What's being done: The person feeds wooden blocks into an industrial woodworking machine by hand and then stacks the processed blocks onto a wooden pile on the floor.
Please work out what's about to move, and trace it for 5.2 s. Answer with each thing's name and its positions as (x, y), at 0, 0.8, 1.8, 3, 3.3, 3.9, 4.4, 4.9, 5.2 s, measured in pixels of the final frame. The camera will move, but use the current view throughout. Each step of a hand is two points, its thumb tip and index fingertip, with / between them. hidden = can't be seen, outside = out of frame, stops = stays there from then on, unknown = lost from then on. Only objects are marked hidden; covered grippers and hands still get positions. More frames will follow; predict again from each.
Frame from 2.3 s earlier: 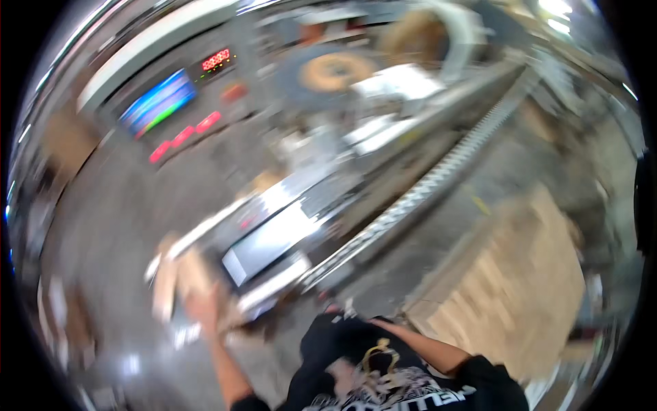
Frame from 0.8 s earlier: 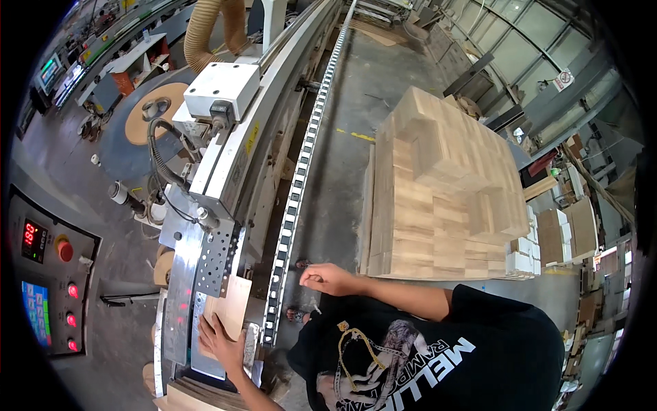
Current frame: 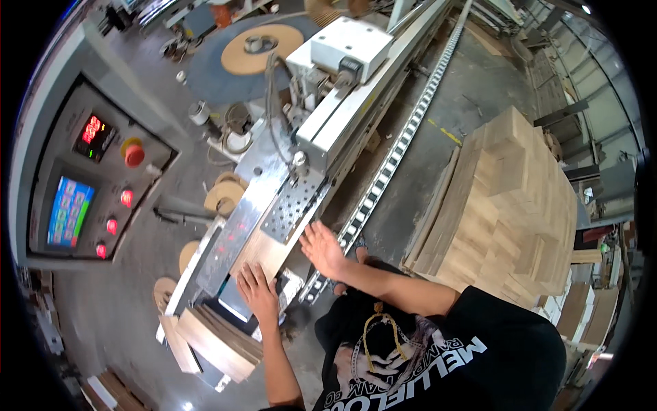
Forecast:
light wooden board: (269, 250) (313, 205) hidden hidden hidden hidden hidden hidden hidden
light wooden board: (214, 344) hidden (210, 323) (276, 253) (276, 250) (302, 218) (334, 184) (369, 157) hidden
left hand: (274, 280)/(256, 264) (304, 224)/(290, 229) (231, 348)/(211, 352) (283, 265)/(261, 251) (287, 260)/(268, 246) (296, 247)/(281, 242) (313, 216)/(297, 220) (258, 305)/(243, 305) (226, 339)/(207, 351)
right hand: (320, 221)/(311, 223) (348, 166)/(337, 170) (327, 254)/(328, 235) (324, 246)/(329, 215) (302, 233)/(311, 215) (331, 190)/(307, 201) (353, 156)/(330, 173) (370, 145)/(350, 158) (349, 178)/(335, 185)

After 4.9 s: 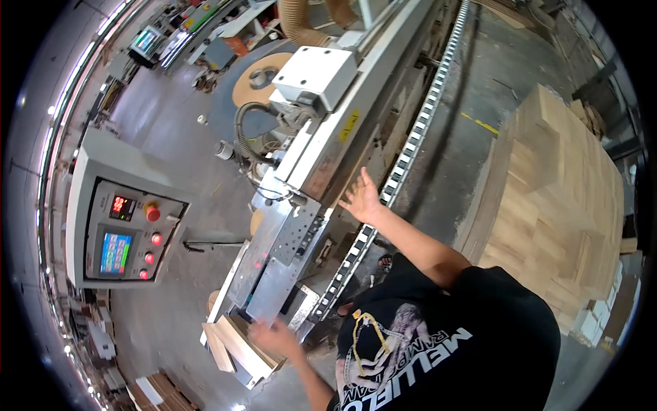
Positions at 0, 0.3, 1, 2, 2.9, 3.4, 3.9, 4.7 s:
light wooden board: (242, 347) (237, 351) (226, 350) (285, 273) (310, 241) (321, 219) hidden hidden
light wooden board: hidden hidden hidden (240, 353) (240, 353) (240, 353) (236, 347) (225, 351)
left hand: (273, 322)/(261, 322) (256, 350)/(240, 360) (250, 351)/(226, 361) (296, 281)/(283, 272) (309, 257)/(297, 252) (318, 237)/(305, 244) (246, 352)/(233, 363) (245, 355)/(227, 362)
right hand: (358, 166)/(351, 178) (343, 203)/(339, 207) (348, 217)/(341, 215) (346, 213)/(337, 219) (341, 194)/(328, 210) (359, 168)/(349, 179) (336, 223)/(337, 216) (338, 224)/(342, 226)

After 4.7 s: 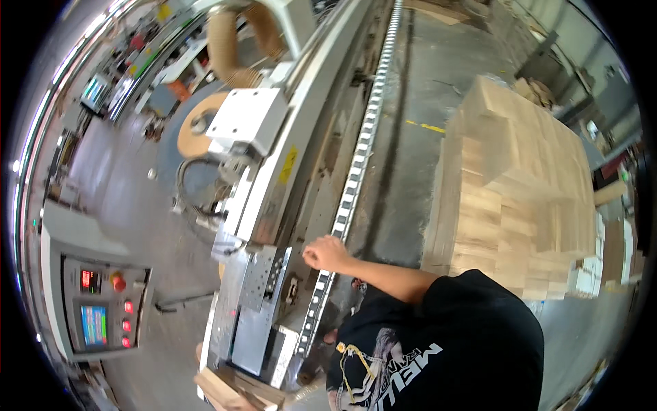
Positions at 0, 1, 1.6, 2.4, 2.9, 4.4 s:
light wooden board: (220, 390) (262, 304) (278, 294) (289, 254) hidden hidden
light wooden board: hidden (241, 392) (241, 392) (241, 392) (231, 389) (268, 302)
left hand: (240, 392)/(224, 401) (277, 315)/(259, 310) (282, 304)/(267, 306) (288, 275)/(274, 279) (240, 385)/(229, 399) (282, 313)/(264, 307)
right hand: (307, 255)/(311, 256) (310, 252)/(313, 252) (310, 254)/(314, 253) (307, 254)/(312, 252) (307, 255)/(312, 256) (298, 270)/(300, 274)

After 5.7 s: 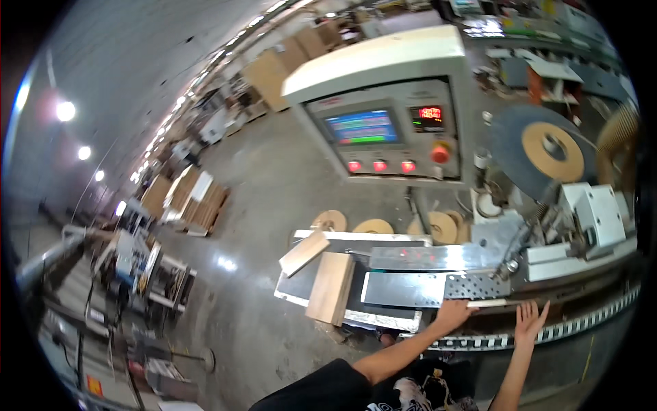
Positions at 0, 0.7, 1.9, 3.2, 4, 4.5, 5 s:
light wooden board: (328, 288) (323, 288) (423, 310) (441, 293) (481, 296) hidden hidden
light wooden board: hidden hidden (340, 290) hidden hidden (326, 280) (328, 282)
left hand: (476, 309)/(464, 305) (338, 279)/(316, 272) (414, 325)/(421, 296) (420, 304)/(423, 287) (458, 300)/(450, 288) (335, 291)/(307, 285) (338, 300)/(311, 282)
right hand: (547, 304)/(532, 301) (505, 310)/(506, 315) (500, 315)/(501, 318) (485, 300)/(457, 301) (505, 303)/(508, 302) (504, 315)/(504, 317) (503, 313)/(504, 315)

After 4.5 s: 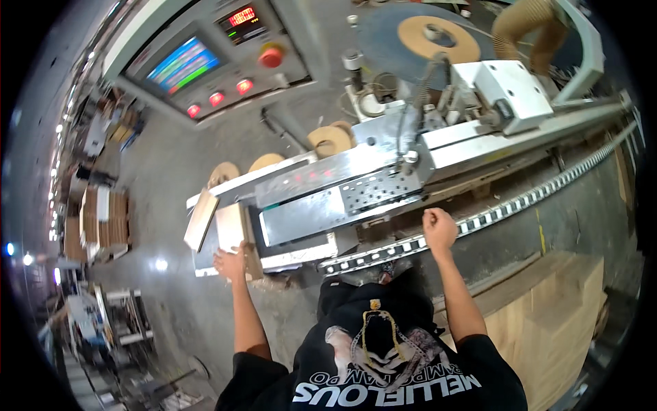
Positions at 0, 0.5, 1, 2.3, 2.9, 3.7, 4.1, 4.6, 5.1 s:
light wooden board: (231, 234) (233, 235) (251, 236) (355, 208) (398, 205) hidden hidden hidden hidden
light wooden board: hidden hidden hidden (248, 238) (248, 238) (238, 231) (234, 228) (264, 228) (347, 214)
left hand: (245, 242)/(218, 247) (252, 250)/(220, 243) (266, 261)/(236, 242) (324, 231)/(321, 208) (359, 216)/(348, 212) (251, 231)/(226, 233) (248, 247)/(228, 245) (272, 258)/(246, 234) (338, 230)/(334, 202)
right hand: (429, 212)/(430, 214) (427, 211)/(430, 212) (427, 212)/(429, 213) (411, 210)/(399, 204) (455, 198)/(435, 195) (413, 209)/(419, 212) (409, 213)/(414, 215) (419, 211)/(424, 213) (395, 219)/(397, 216)

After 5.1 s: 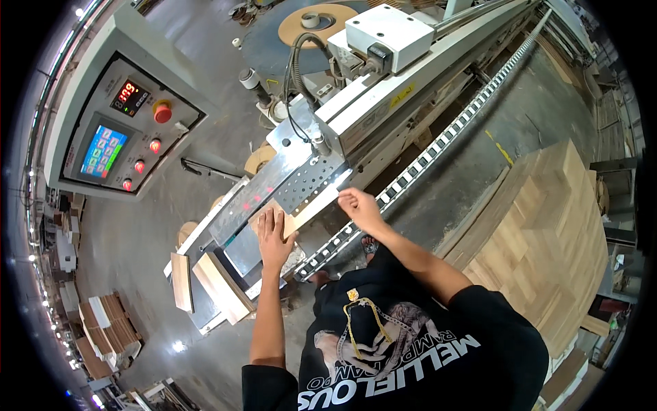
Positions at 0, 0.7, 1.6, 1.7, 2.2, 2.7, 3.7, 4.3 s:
light wooden board: (293, 216) (298, 210) (356, 169) (345, 173) hidden hidden hidden hidden
light wooden board: (220, 289) (220, 289) (220, 289) (220, 289) (214, 278) (214, 279) (284, 229) (258, 224)
left hand: (297, 235)/(280, 212) (280, 243)/(270, 223) (329, 197)/(305, 196) (314, 206)/(292, 202) (230, 279)/(212, 290) (233, 282)/(207, 287) (293, 252)/(275, 221) (303, 226)/(289, 207)
right hand: (340, 201)/(341, 197) (339, 193)/(339, 187) (386, 150)/(388, 144) (370, 166)/(374, 156) (363, 190)/(367, 190) (364, 186)/(369, 187) (365, 187)/(368, 188) (343, 201)/(348, 190)

